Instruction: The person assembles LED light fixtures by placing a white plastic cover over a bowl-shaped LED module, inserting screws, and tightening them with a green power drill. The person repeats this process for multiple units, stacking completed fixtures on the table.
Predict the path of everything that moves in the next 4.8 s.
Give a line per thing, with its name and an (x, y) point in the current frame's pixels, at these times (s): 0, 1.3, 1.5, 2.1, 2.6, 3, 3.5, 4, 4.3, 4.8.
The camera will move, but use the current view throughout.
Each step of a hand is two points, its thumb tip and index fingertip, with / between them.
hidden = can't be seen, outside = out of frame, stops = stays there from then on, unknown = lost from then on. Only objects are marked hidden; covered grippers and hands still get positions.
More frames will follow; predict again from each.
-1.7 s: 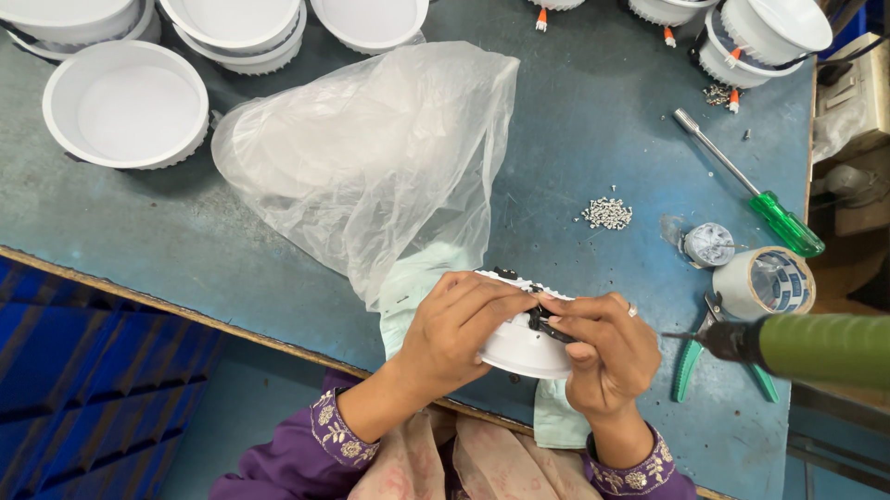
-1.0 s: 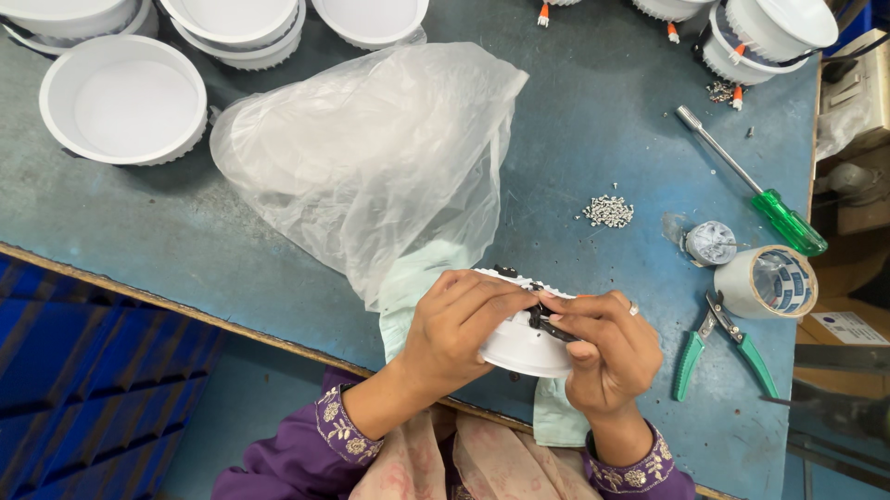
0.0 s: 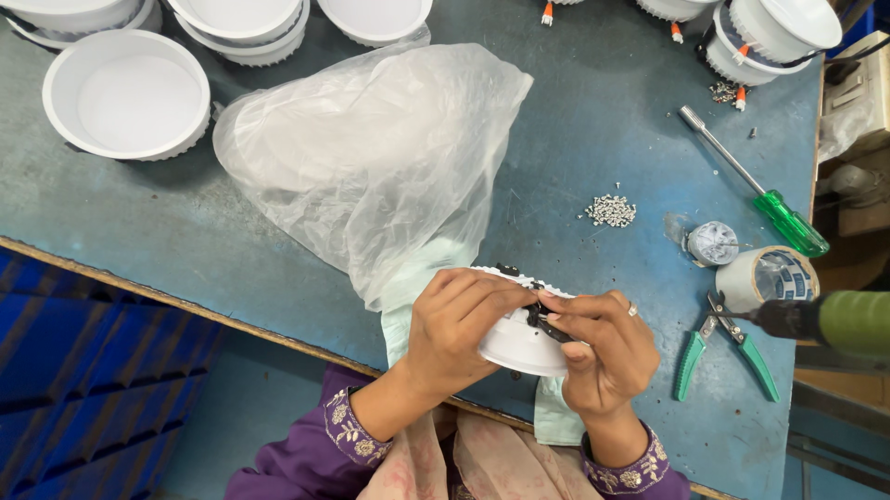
left hand: (531, 325)/(531, 292) (520, 331)/(530, 291) (524, 326)/(530, 286) (477, 322)/(539, 300) (468, 329)/(534, 283) (479, 327)/(536, 279) (501, 320)/(553, 271) (523, 318)/(562, 258) stops
right hand: (565, 338)/(556, 313) (563, 344)/(557, 316) (567, 338)/(559, 313) (526, 308)/(539, 300) (604, 259)/(586, 255) (583, 223)/(585, 214) (597, 233)/(598, 227) (562, 336)/(554, 319) (561, 332)/(563, 315) (551, 319)/(574, 308)

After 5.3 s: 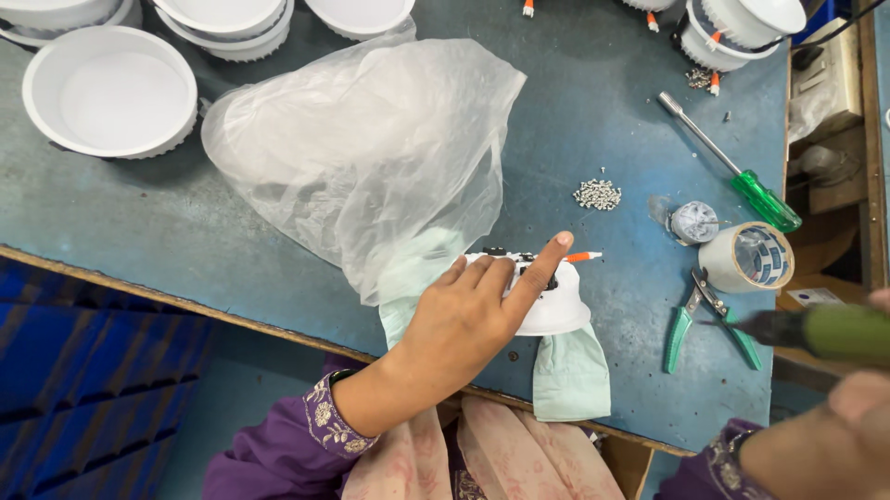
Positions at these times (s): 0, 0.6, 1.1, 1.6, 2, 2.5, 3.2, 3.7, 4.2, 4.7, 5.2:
white round LED fixture: (528, 294) (526, 296) (526, 295) (527, 292) (526, 291) (513, 256) (512, 257) (504, 279) (508, 289) (512, 311) (501, 318)
green power drill: (794, 339) (739, 349) (724, 334) (703, 312) (677, 299) (855, 301) (843, 328) (834, 350) stops
left hand: (519, 291)/(560, 235) (526, 292)/(564, 239) (534, 296)/(567, 239) (540, 292)/(578, 237) (542, 290)/(577, 234) (489, 254)/(519, 198) (484, 289)/(453, 220) (492, 287)/(528, 233) (504, 297)/(524, 248) (490, 301)/(549, 270) (468, 318)/(507, 254)

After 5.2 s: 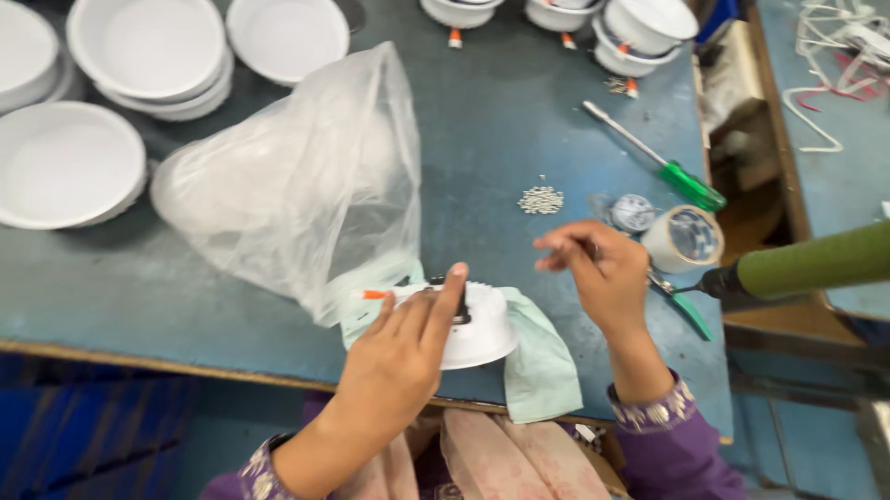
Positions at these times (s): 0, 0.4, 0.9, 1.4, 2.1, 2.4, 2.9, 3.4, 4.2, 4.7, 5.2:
white round LED fixture: (459, 326) (459, 325) (460, 324) (468, 323) (465, 322) (464, 320) (462, 314) (468, 310) (467, 311) (460, 310) (459, 309)
left hand: (430, 331)/(454, 265) (422, 330)/(451, 266) (443, 323)/(461, 261) (457, 327)/(476, 265) (481, 331)/(491, 266) (479, 326)/(487, 261) (464, 318)/(477, 249) (462, 316)/(476, 249) (461, 317)/(476, 250) (463, 314)/(477, 243) (467, 309)/(478, 241)
right hand: (556, 240)/(548, 240) (541, 223)/(544, 211) (539, 209)/(543, 206) (507, 319)/(510, 312) (519, 328)/(502, 317) (505, 323)/(509, 300) (490, 311)/(514, 295) (495, 306)/(517, 283) (506, 313)/(497, 307) (494, 306)/(506, 299) (499, 303)/(501, 306)

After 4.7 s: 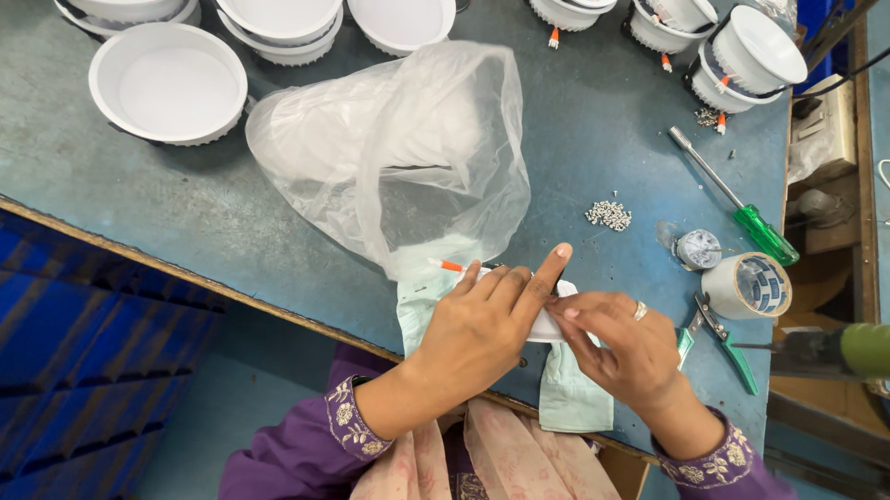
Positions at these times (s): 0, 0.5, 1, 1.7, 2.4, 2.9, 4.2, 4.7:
white round LED fixture: (521, 306) (521, 305) (524, 298) (522, 296) (524, 292) (525, 293) (525, 290) (531, 287)
green power drill: (841, 351) (841, 351) (841, 351) (841, 351) (841, 351) (841, 351) (841, 351) (804, 331)
left hand: (519, 311)/(558, 244) (524, 306)/(559, 241) (529, 300)/(563, 235) (524, 297)/(563, 234) (530, 298)/(567, 233) (533, 299)/(570, 235) (530, 294)/(568, 230) (521, 288)/(563, 227)
right hand: (554, 309)/(575, 305) (561, 307)/(570, 311) (553, 297)/(571, 296) (555, 290)/(594, 302) (553, 291)/(602, 292) (553, 293)/(604, 293) (557, 289)/(600, 283) (653, 359)/(728, 346)

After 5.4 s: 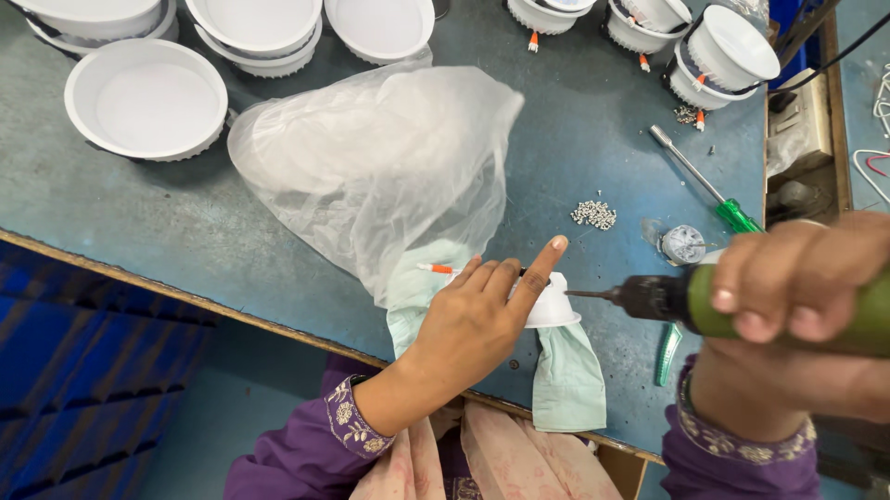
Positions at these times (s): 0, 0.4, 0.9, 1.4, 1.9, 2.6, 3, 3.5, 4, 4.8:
white round LED fixture: (521, 296) (522, 297) (523, 297) (521, 296) (522, 297) (520, 287) (513, 287) (485, 300) (120, 88) (122, 84)
green power drill: (758, 301) (744, 297) (730, 295) (703, 257) (660, 221) hidden hidden (772, 334) (783, 335) (801, 338)
pale green cloth: (566, 364) (566, 364) (566, 364) (566, 364) (566, 364) (566, 364) (566, 364) (566, 364) (566, 364) (491, 294)
left hand: (520, 293)/(554, 237) (512, 293)/(553, 237) (513, 295)/(553, 237) (514, 293)/(553, 235) (513, 297)/(556, 237) (508, 284)/(554, 225) (494, 280)/(540, 227) (449, 302)/(453, 265) (82, 88)/(80, 82) (135, 93)/outside
right hand: outside/(832, 320) outside/(824, 243) outside/(803, 240) (809, 292)/(788, 197) (762, 261)/(772, 193) (672, 214)/(732, 175) (795, 249)/(838, 194) (769, 288)/(789, 291) (631, 291)/(659, 305) (526, 333)/(528, 303)

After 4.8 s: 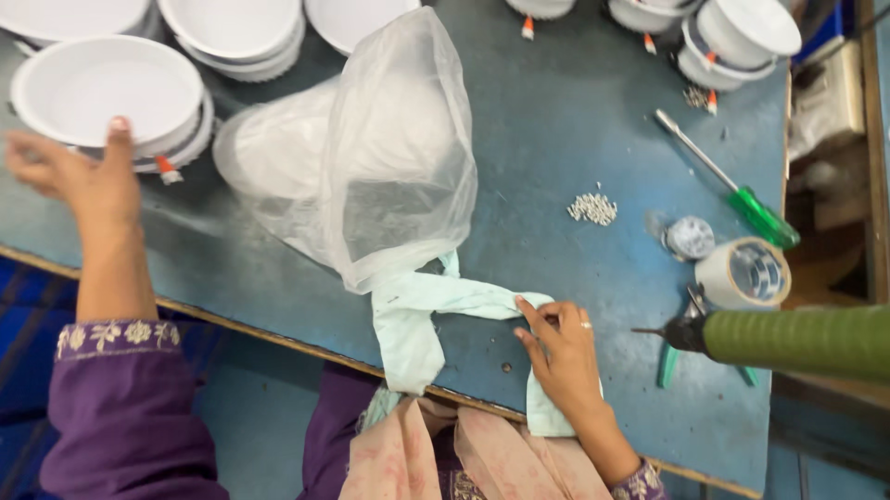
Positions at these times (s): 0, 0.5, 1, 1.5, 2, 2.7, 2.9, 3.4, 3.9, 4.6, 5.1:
white round LED fixture: (107, 97) (127, 101) stops
stack of two white LED modules: (737, 42) (737, 42) (737, 42) (737, 42) (737, 42) (737, 42) (737, 42) (737, 42) (734, 2) (633, 17) (472, 82)
left hand: (120, 106)/outside (431, 359)/(452, 304) (376, 259)/(384, 251) (377, 257)/(382, 241) (421, 306)/(436, 268) (398, 323)/(405, 289) (406, 337)/(410, 302) (408, 326)/(404, 304) (421, 325)/(424, 307) (414, 331)/(412, 310) (417, 329)/(413, 308)
right hand: (523, 332)/(523, 302) (572, 311)/(538, 298) (521, 389)/(530, 328) (601, 385)/(560, 366) (561, 340)/(551, 318) (609, 347)/(606, 329) (702, 248)/(700, 237) (696, 85)/(749, 50) (702, 60)/(725, 52) (653, 97)/(649, 89) (518, 156)/(510, 142)

